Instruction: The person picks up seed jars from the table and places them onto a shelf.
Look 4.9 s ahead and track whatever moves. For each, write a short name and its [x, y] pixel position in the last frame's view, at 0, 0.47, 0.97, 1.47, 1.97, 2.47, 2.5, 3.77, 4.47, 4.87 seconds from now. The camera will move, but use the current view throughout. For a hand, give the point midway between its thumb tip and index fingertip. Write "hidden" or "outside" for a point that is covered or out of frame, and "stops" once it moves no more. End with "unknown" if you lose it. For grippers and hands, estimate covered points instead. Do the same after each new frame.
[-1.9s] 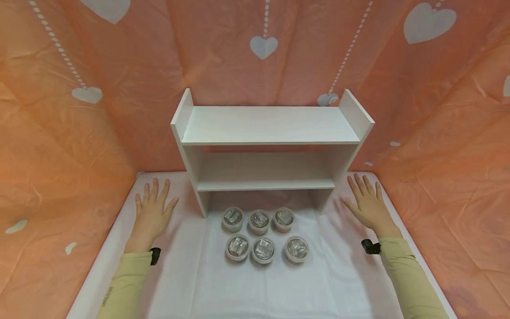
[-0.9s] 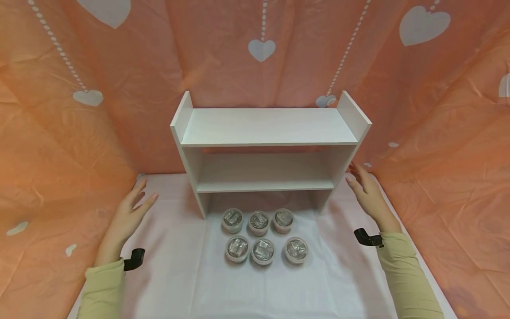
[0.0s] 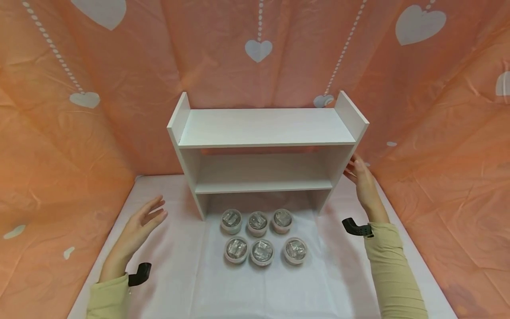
left hand: [161, 205] [172, 214] [187, 220] [203, 226] [216, 234] [221, 239] [222, 240] [232, 249] stops

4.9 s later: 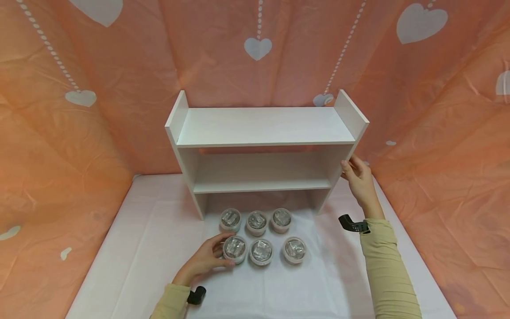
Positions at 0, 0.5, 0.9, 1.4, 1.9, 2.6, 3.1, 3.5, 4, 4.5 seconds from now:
small clear plastic seed jar: [234, 249] [231, 246] [229, 238] [231, 223] [231, 209] [231, 188] [229, 179] [229, 173] [228, 168] [226, 166]
left hand: [231, 250] [228, 245] [226, 238] [228, 223] [228, 208] [226, 186] [223, 178] [224, 171] [223, 165] [220, 163]

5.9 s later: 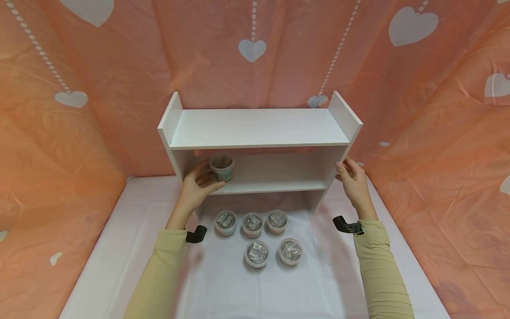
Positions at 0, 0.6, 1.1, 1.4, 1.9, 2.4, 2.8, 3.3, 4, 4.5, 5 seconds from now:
left hand: [212, 171] [209, 180] [220, 196] [228, 208] [240, 226] [242, 238] [245, 243] [248, 246] [253, 252] stops

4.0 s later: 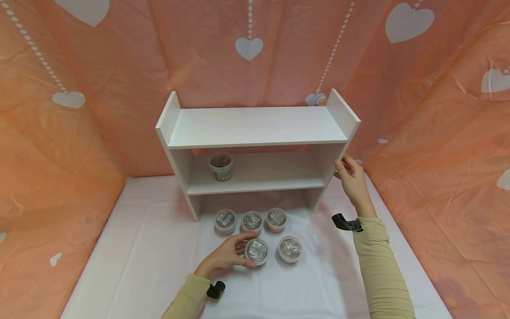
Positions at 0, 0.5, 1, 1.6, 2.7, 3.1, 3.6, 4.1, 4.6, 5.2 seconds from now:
small clear plastic seed jar: [256, 252] [256, 251] [257, 251] [253, 247] [255, 218] [256, 202] [255, 187] [257, 178] [258, 172] [258, 168]
left hand: [253, 250] [253, 251] [254, 251] [251, 246] [252, 217] [252, 200] [252, 184] [254, 174] [254, 167] [254, 164]

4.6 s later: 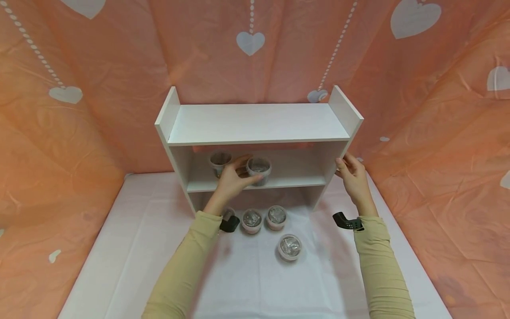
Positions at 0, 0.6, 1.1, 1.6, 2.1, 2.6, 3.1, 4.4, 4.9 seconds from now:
left hand: [254, 165] [255, 161] [254, 159] [250, 157] [249, 156] [250, 161] [244, 175] [267, 219] [273, 227]

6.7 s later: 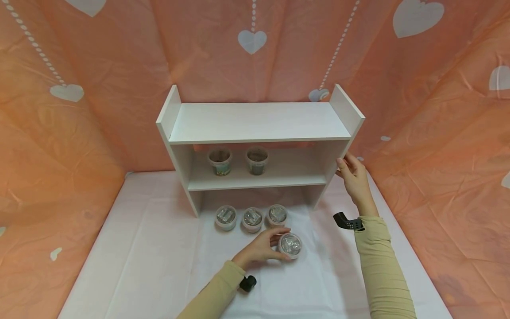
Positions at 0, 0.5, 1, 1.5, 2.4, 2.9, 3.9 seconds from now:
small clear plastic seed jar: [290, 245] [290, 245] [287, 241] [287, 241] [288, 242] [288, 237] [292, 210]
left hand: [287, 245] [287, 245] [284, 241] [284, 241] [285, 242] [285, 237] [289, 210]

